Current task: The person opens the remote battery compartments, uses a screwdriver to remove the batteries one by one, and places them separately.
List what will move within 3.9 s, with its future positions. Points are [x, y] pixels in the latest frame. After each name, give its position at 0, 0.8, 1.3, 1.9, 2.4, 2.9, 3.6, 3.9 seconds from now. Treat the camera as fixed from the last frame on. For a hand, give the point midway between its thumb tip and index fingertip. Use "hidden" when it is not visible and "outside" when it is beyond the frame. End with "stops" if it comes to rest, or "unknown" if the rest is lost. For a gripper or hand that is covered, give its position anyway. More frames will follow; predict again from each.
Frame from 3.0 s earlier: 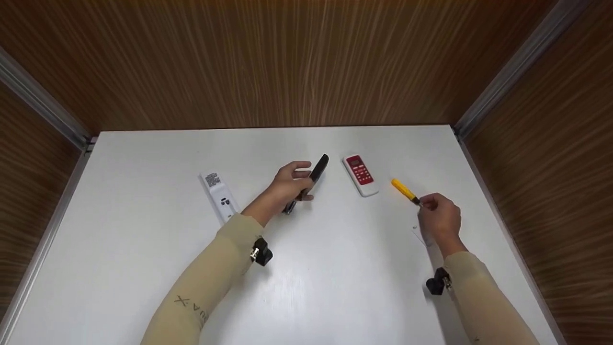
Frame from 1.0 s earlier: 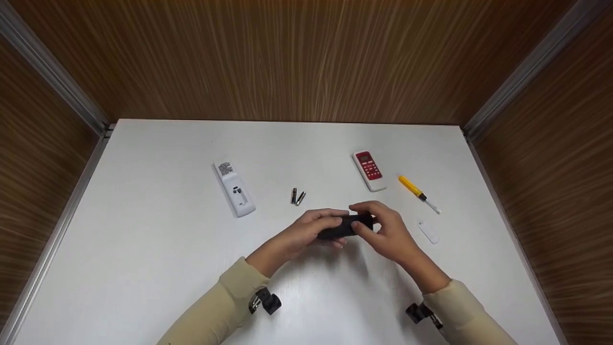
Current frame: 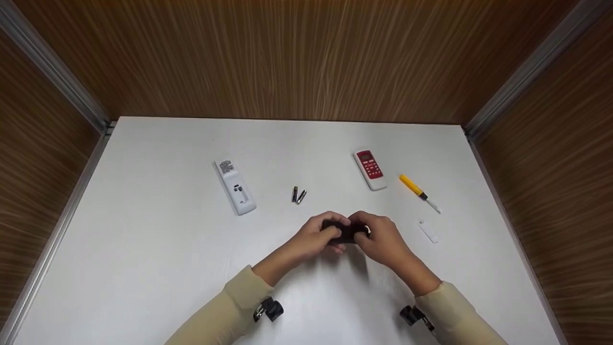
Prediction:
black remote control: [342, 232] [339, 231] [340, 230] [337, 230] [332, 228] [324, 228] [314, 236] [314, 240]
black battery cover: hidden hidden hidden hidden hidden [351, 226] [409, 208] [414, 224]
left hand: [350, 227] [349, 228] [348, 227] [347, 226] [339, 226] [331, 226] [323, 235] [321, 238]
right hand: [357, 226] [357, 225] [348, 219] [344, 220] [344, 219] [362, 221] [416, 216] [423, 231]

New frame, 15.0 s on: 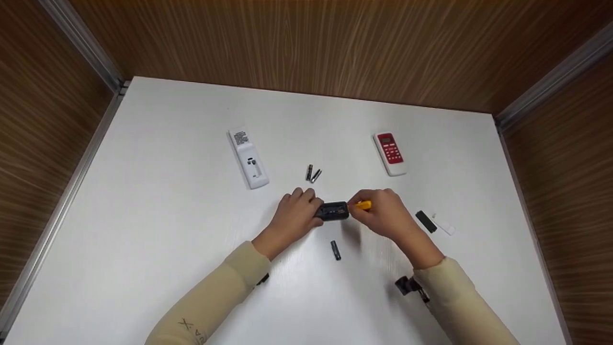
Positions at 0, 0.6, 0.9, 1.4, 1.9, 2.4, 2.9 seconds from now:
yellow-handled screwdriver: [355, 206] [350, 216] [349, 228] [352, 222] [354, 219] [357, 219] [367, 220]
dark AAA battery: [333, 211] [333, 211] [333, 209] [331, 201] [328, 178] stops
right hand: [355, 205] [351, 214] [352, 226] [352, 218] [354, 216] [357, 215] [370, 217]

